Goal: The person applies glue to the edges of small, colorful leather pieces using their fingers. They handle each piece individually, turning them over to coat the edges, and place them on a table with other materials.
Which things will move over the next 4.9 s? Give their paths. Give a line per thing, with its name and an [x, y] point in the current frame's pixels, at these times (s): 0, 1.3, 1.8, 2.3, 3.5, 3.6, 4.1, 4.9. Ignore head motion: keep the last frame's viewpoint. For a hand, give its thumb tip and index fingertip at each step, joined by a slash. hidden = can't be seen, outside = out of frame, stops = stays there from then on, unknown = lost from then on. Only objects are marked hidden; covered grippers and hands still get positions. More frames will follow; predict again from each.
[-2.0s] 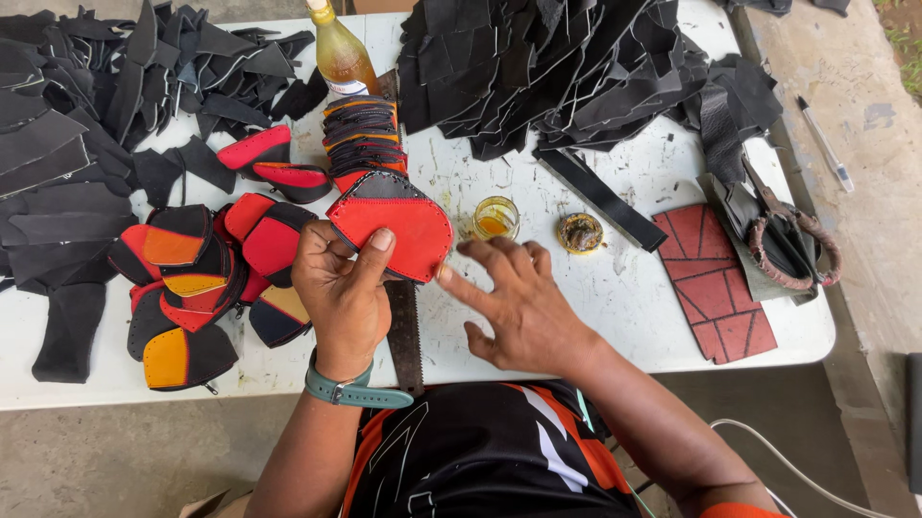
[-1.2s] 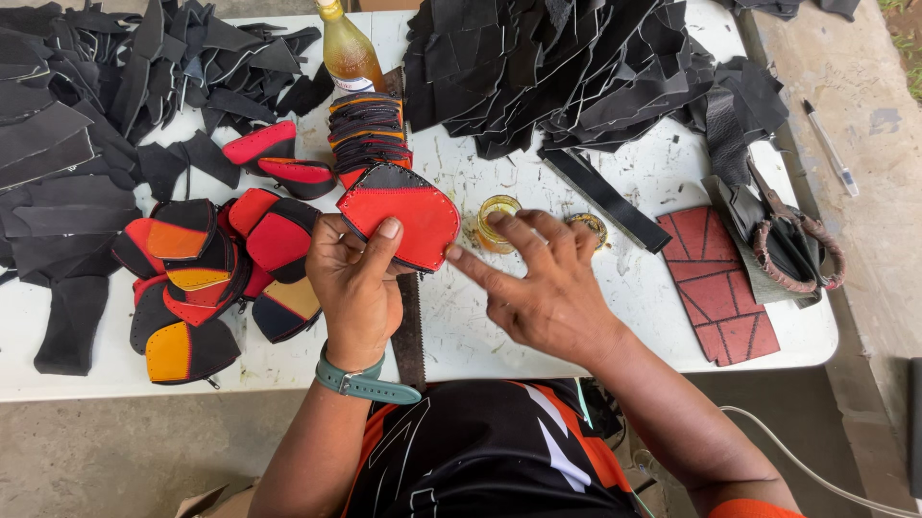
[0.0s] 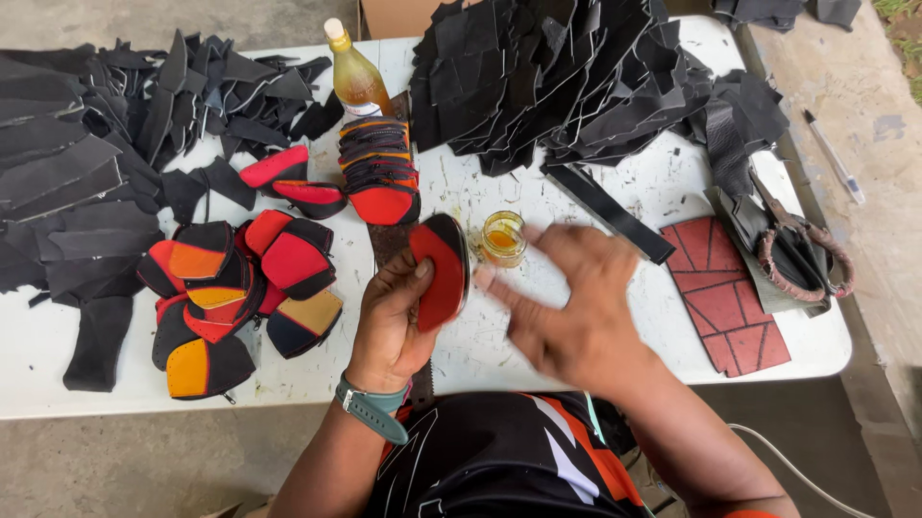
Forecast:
orange-red and black leather pouch: [439, 270] [399, 206] [386, 206] stops
pink-red and black leather pouch: [298, 256] [298, 256] [298, 256] [298, 256] [337, 259] [369, 272] [446, 295] [480, 333]
left hand: [422, 261]/[435, 243] [394, 191]/[393, 191] [394, 205]/[395, 184] outside [336, 248]/[335, 224] [368, 274]/[372, 240] [455, 294]/[453, 287] [490, 335]/[488, 319]
right hand: [512, 311]/[467, 280] [555, 279]/[561, 217] [556, 278]/[556, 220] [567, 251]/[572, 190] [544, 256]/[510, 234] [541, 256]/[505, 230] [562, 280]/[544, 254] [529, 359]/[494, 288]

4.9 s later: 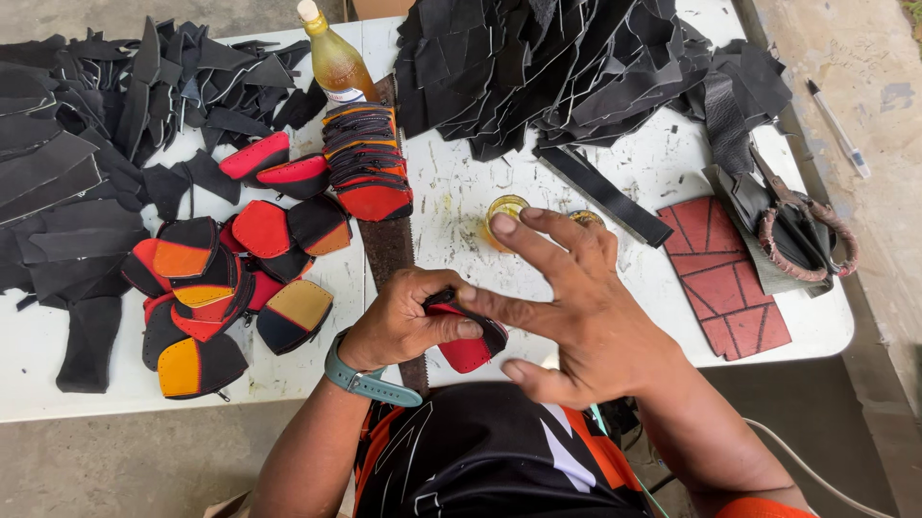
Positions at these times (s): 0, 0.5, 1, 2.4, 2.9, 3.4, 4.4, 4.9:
pink-red and black leather pouch: [465, 331] [457, 326] [450, 326] [441, 352] [427, 292] [434, 296] [419, 279] [437, 279]
left hand: [476, 332]/[474, 316] [470, 331]/[466, 314] [462, 326]/[463, 312] [454, 357]/[454, 338] [429, 278]/[440, 270] [432, 290]/[440, 270] [415, 290]/[417, 259] [436, 289]/[441, 258]
right hand: [512, 359]/[475, 286] [547, 373]/[502, 322] [551, 377]/[514, 328] [507, 397]/[470, 318] [552, 362]/[489, 312] [476, 346]/[457, 277] [537, 254]/[513, 217] [499, 353]/[468, 285]

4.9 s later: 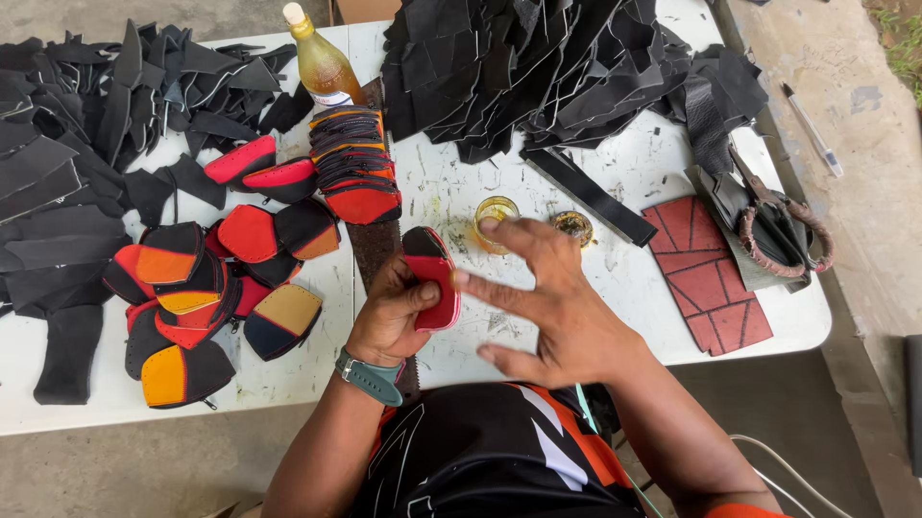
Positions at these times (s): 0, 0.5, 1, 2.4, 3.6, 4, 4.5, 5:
pink-red and black leather pouch: [431, 279] [415, 267] [413, 258] [398, 253] [409, 249] [417, 260] [415, 253] [412, 252]
left hand: [430, 289]/[435, 259] [415, 275]/[422, 250] [408, 269]/[409, 243] [394, 262]/[386, 249] [408, 255]/[402, 242] [412, 265]/[415, 258] [408, 265]/[402, 252] [409, 264]/[402, 250]
right hand: [494, 352]/[463, 285] [470, 369]/[434, 313] [524, 248]/[512, 228] [513, 248]/[490, 212] [485, 308]/[447, 282] [482, 297]/[435, 264] [477, 312]/[437, 284] [476, 317]/[436, 290]

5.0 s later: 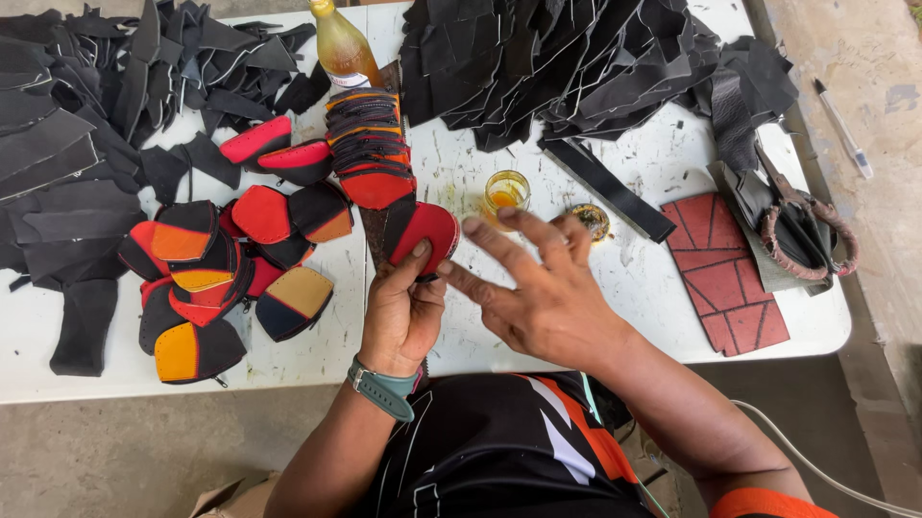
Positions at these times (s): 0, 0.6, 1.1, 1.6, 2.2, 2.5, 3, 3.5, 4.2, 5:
pink-red and black leather pouch: [422, 237] [425, 253] [437, 287] [420, 298] [424, 336] [479, 361] [479, 359] [462, 350] [429, 312] [413, 290]
left hand: [419, 249]/[413, 236] [418, 257]/[417, 237] [427, 276]/[433, 267] [412, 299]/[410, 284] [407, 348]/[406, 345] [449, 369]/[462, 378] [450, 362]/[463, 373] [442, 355]/[447, 357] [415, 317]/[414, 320] [392, 307]/[410, 304]
right hand: [486, 305]/[447, 276] [505, 280]/[462, 244] [511, 323]/[468, 288] [540, 234]/[514, 192] [548, 240]/[515, 208] [567, 330]/[509, 290] [538, 324]/[508, 304] [533, 334]/[487, 292] [519, 365]/[478, 288] [516, 266]/[503, 226]

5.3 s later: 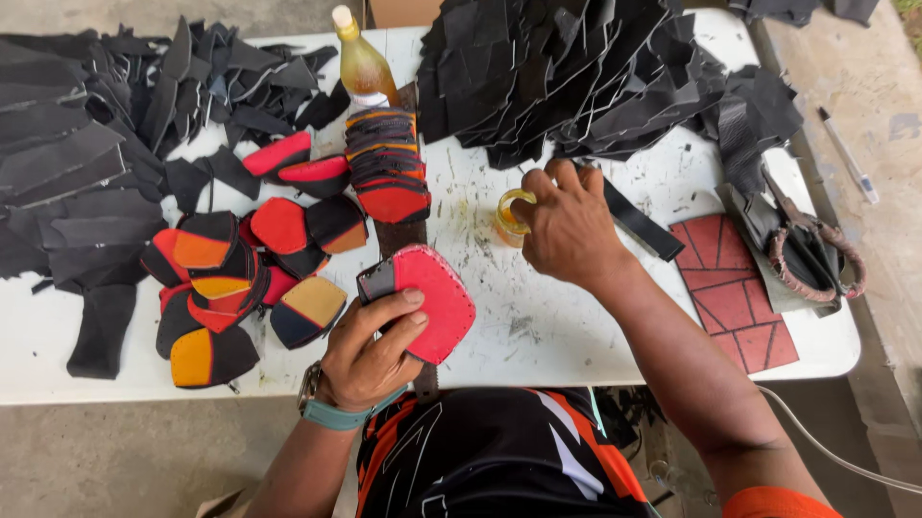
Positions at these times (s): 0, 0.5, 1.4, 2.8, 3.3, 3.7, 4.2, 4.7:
pink-red and black leather pouch: [421, 302] [431, 286] [431, 279] [404, 277] [433, 304] [470, 324] [475, 326] [465, 308]
left hand: [410, 317]/[418, 314] [428, 298]/[428, 295] [434, 291]/[426, 290] [396, 287]/[383, 275] [421, 303]/[419, 287] [462, 321]/[466, 296] [468, 321]/[468, 293] [452, 304]/[445, 281]
right hand: [534, 237]/[521, 214] [523, 328]/[482, 253] [524, 337]/[484, 271] [533, 228]/[526, 209] [536, 249]/[508, 213] [559, 312]/[523, 279] [553, 317]/[533, 295] [543, 325]/[510, 282]

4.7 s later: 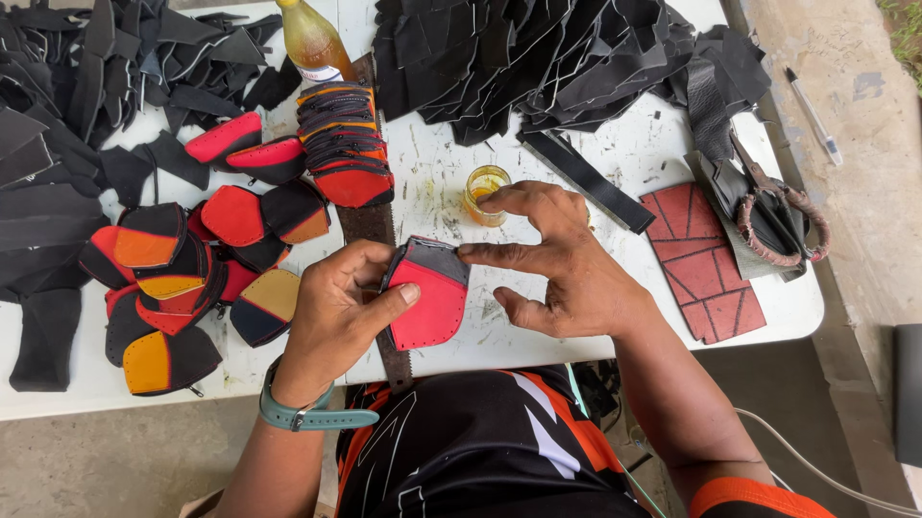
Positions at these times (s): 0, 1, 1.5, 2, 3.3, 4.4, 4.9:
pink-red and black leather pouch: [426, 292] [403, 263] [395, 249] [390, 246] [380, 230] [425, 276] [440, 345]
left hand: [412, 289]/[405, 265] [391, 267]/[371, 256] [389, 257]/[353, 254] [384, 253]/[351, 251] [374, 238]/[346, 232] [404, 263]/[414, 255] [429, 315]/[440, 307]
right hand: [508, 307]/[471, 263] [492, 307]/[458, 257] [495, 294]/[450, 238] [492, 276]/[442, 226] [473, 310]/[426, 290] [496, 330]/[460, 296] [504, 333]/[469, 284]

